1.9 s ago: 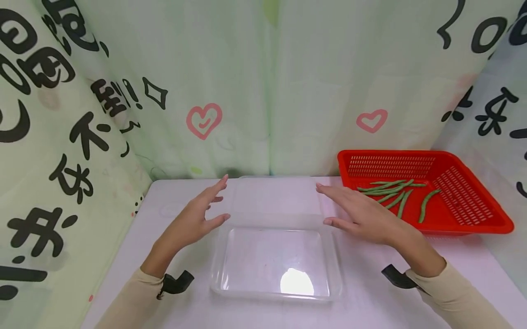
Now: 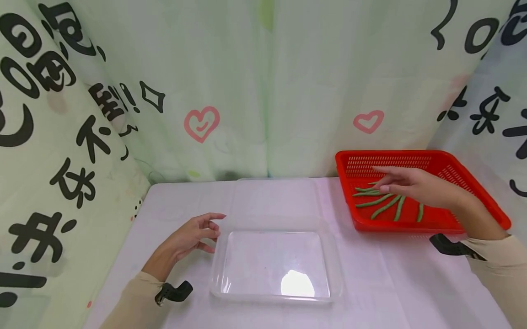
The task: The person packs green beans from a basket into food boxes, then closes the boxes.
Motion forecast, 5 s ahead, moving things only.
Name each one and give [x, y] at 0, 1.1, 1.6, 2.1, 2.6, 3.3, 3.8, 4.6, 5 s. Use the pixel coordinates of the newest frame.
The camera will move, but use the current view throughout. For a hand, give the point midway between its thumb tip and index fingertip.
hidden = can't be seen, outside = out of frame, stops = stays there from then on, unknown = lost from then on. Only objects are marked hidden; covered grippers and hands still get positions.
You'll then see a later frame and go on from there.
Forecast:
green bean: [380, 200] [380, 200] [380, 200] [380, 200] [381, 200] [384, 204] [384, 197] [388, 187] [388, 185]
right hand: [381, 181] [386, 188] [382, 193] [379, 199] [383, 199] [388, 203] [387, 199] [397, 189] [396, 186]

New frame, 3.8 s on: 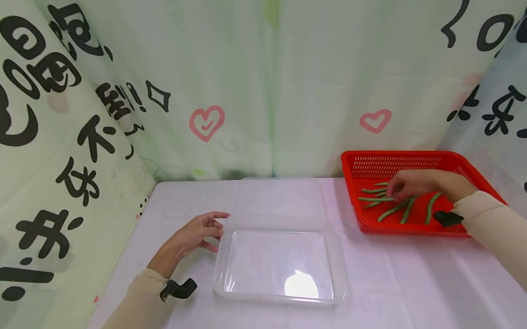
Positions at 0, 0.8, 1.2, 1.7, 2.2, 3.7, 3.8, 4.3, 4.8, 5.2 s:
green bean: [390, 199] [395, 189] [395, 186] [387, 186] [366, 190] [297, 236] [295, 239] [289, 247] [293, 272] [293, 272]
right hand: [394, 201] [404, 190] [403, 188] [393, 187] [376, 191] [312, 235] [310, 239] [304, 247] [308, 244] [336, 212]

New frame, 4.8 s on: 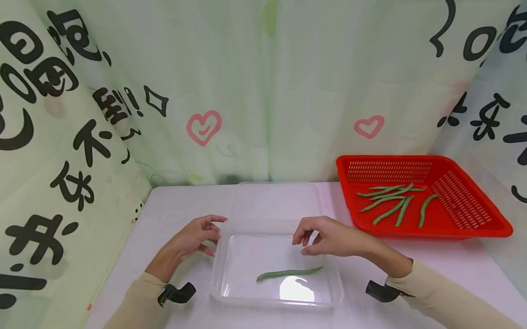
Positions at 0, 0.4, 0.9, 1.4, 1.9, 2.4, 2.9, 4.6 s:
right hand: [305, 247] [332, 215] [362, 201] [380, 200] [382, 196] [380, 200] [382, 201] unknown

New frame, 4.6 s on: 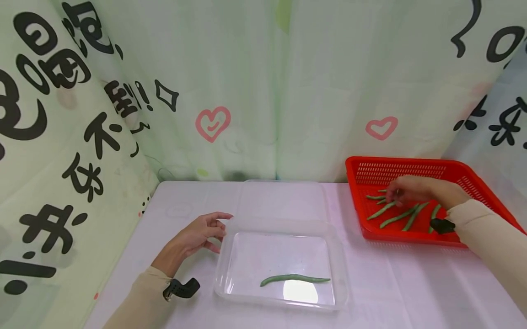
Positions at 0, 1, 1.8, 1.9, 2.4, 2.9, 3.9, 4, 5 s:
green bean: hidden [396, 194] [385, 187] [384, 187] [360, 195] [337, 207] [308, 234] [305, 235] [288, 263]

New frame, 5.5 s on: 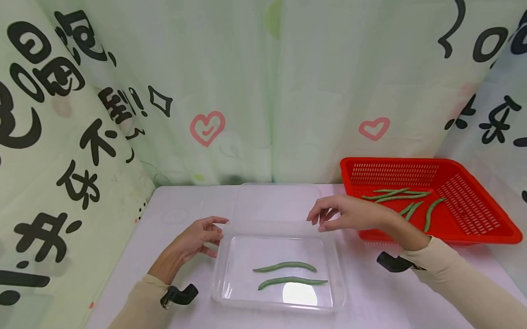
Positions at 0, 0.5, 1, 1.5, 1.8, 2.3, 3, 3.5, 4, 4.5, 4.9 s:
green bean: [385, 195] [385, 195] [385, 195] [385, 195] [385, 195] [385, 195] [394, 199] [395, 201] [392, 193] [389, 189] [384, 185]
right hand: [321, 225] [345, 205] [367, 195] [376, 190] [378, 189] [382, 190] [400, 199] [399, 201] [396, 195] [391, 191] [388, 186]

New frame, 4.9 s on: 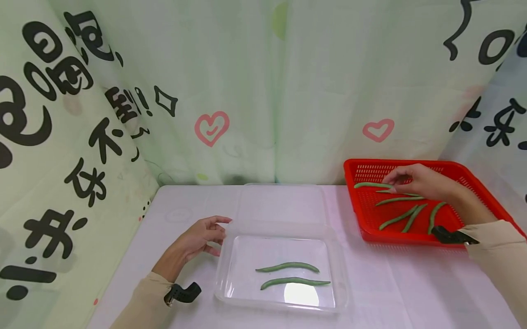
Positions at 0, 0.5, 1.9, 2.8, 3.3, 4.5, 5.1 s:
green bean: [388, 186] [376, 190] [309, 232] [285, 273] stops
right hand: [391, 188] [378, 192] [317, 232] [301, 243] [318, 232] [367, 190] [392, 197]

